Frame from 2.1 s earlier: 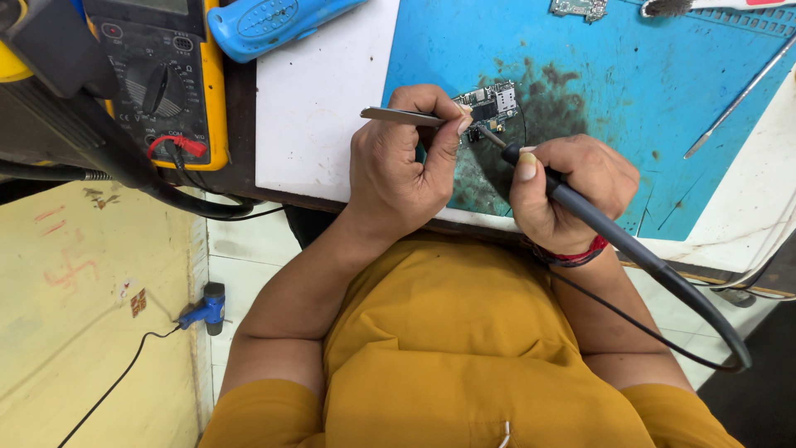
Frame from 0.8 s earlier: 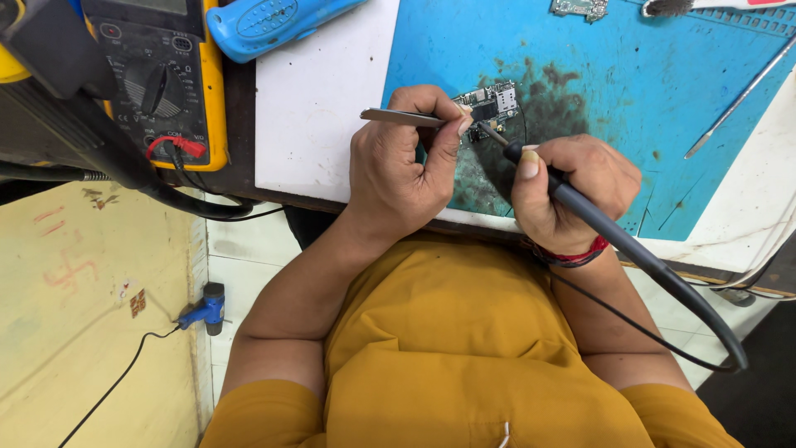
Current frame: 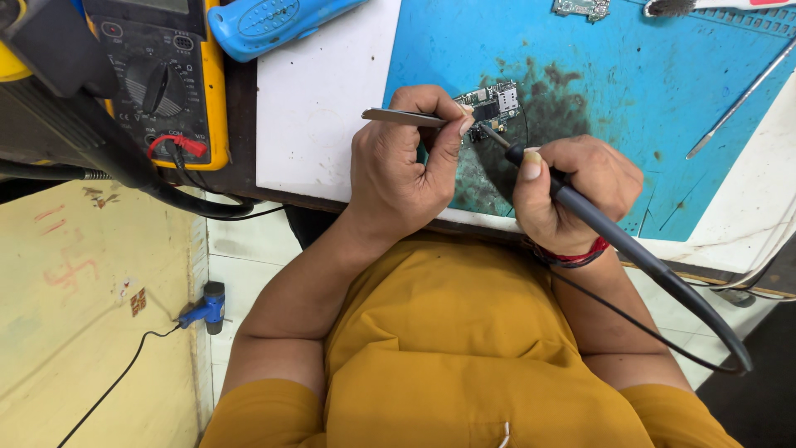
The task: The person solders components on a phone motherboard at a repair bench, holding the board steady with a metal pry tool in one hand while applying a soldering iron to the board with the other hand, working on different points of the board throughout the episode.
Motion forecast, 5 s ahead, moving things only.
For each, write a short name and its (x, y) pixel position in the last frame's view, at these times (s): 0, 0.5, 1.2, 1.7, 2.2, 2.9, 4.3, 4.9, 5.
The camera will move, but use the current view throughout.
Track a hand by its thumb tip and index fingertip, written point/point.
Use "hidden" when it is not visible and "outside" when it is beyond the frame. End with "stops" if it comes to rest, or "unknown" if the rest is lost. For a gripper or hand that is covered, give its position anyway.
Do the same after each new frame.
black soldering iron: (568, 198) (567, 197) (574, 207) (566, 216) (558, 215) (551, 215) stops
right hand: (532, 148)/(546, 162) (533, 148)/(547, 160) (535, 154)/(550, 149) (519, 165)/(540, 163) (511, 163)/(531, 167) (508, 166)/(528, 169) (517, 180)/(534, 178) stops

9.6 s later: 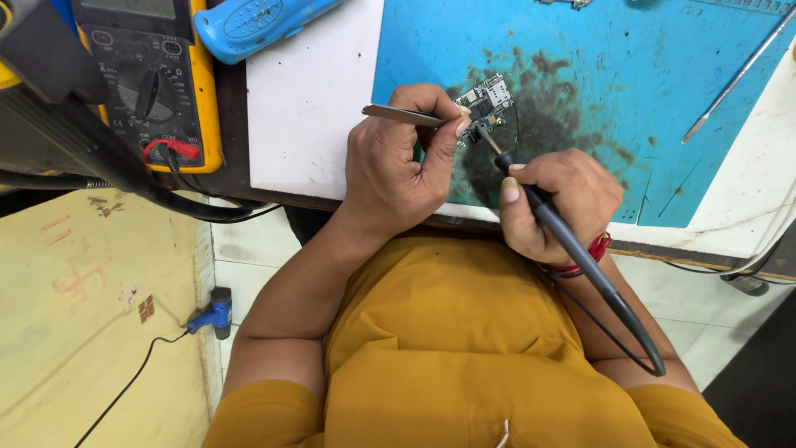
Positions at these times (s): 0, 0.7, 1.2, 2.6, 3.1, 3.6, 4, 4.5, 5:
black soldering iron: (545, 213) (545, 213) (547, 211) hidden hidden hidden (569, 140) (520, 119) (598, 89)
flat metal tweezers-like pry tool: (415, 118) (415, 118) (414, 119) (381, 86) (388, 60) (366, 59) (375, 67) (369, 86) (376, 94)
small phone motherboard: (483, 108) (482, 109) (482, 109) (477, 104) (477, 104) (477, 104) (477, 104) (478, 83) (484, 90)
left hand: (463, 117)/(447, 110) (464, 118)/(448, 111) (464, 117)/(447, 110) (438, 82)/(422, 73) (440, 56)/(424, 49) (419, 56)/(405, 57) (424, 63)/(403, 56) (419, 81)/(398, 71) (426, 92)/(411, 79)

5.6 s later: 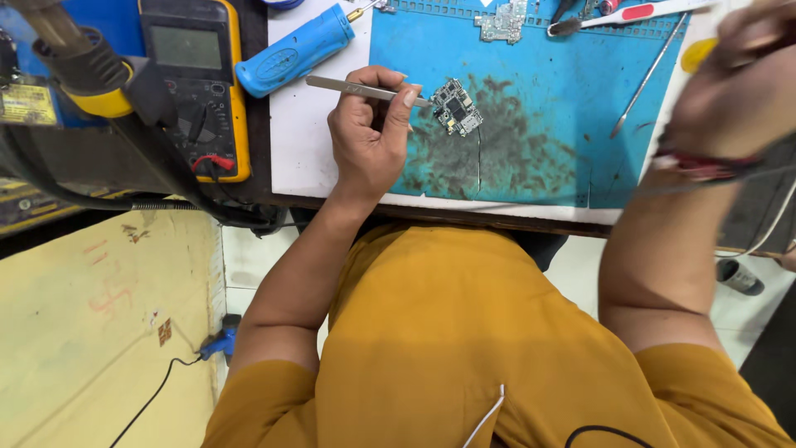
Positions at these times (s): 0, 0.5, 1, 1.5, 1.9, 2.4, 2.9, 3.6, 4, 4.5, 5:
black soldering iron: (541, 141) (538, 169) (527, 168) (520, 172) (521, 170) (520, 171) (520, 171) (517, 174) (531, 157) (521, 177) (516, 177)
flat metal tweezers-like pry tool: (368, 91) (377, 96) (387, 102) (389, 107) (389, 103) (390, 103) (390, 105) (387, 107) (384, 107) (392, 110) (394, 111)
left hand: (411, 91)/(400, 80) (417, 96)/(405, 91) (424, 101)/(410, 98) (426, 107)/(414, 103) (427, 104)/(416, 100) (428, 104)/(417, 100) (428, 106)/(417, 102) (426, 107)/(415, 103) (426, 105)/(414, 102) (430, 107)/(419, 106) (433, 108)/(421, 107)
right hand: outside/(737, 11) (498, 141)/(506, 137) (483, 143)/(493, 138) (477, 148)/(489, 144) (478, 145)/(489, 141) (476, 146)/(488, 142) (477, 149)/(488, 144) (476, 149)/(487, 143) (484, 138)/(496, 127) (478, 148)/(486, 146) (476, 149)/(483, 146)

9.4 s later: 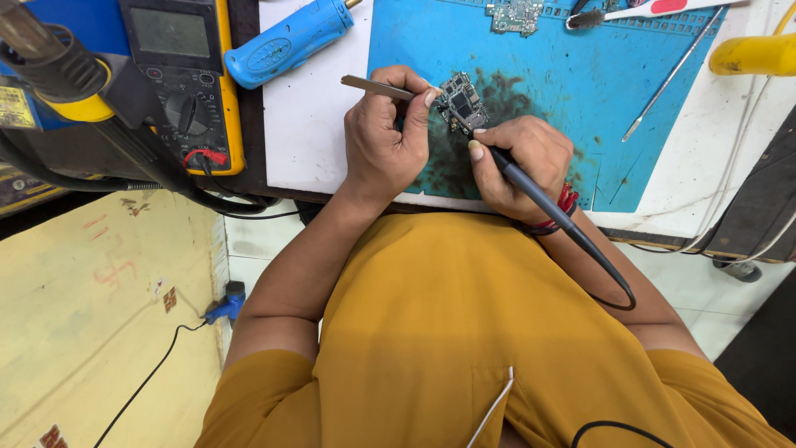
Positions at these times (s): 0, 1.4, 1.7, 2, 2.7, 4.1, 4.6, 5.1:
black soldering iron: (515, 173) (514, 175) (514, 176) (516, 173) (517, 174) (540, 161) (534, 153) (499, 115)
flat metal tweezers-like pry tool: (391, 91) (391, 91) (391, 91) (391, 91) (391, 90) (390, 80) (380, 56) (382, 68)
small phone motherboard: (460, 103) (461, 104) (461, 104) (461, 104) (461, 103) (461, 99) (455, 88) (454, 82)
left hand: (432, 90)/(421, 85) (432, 90)/(420, 86) (432, 89)/(420, 85) (431, 89)/(420, 85) (431, 90)/(419, 86) (429, 80)/(419, 77) (418, 58)/(407, 54) (420, 73)/(409, 68)
right hand: (475, 141)/(487, 137) (474, 142)/(486, 138) (476, 141)/(485, 138) (475, 141)/(485, 138) (478, 140)/(488, 139) (502, 122)/(509, 120) (499, 108)/(507, 92) (480, 82)/(490, 41)

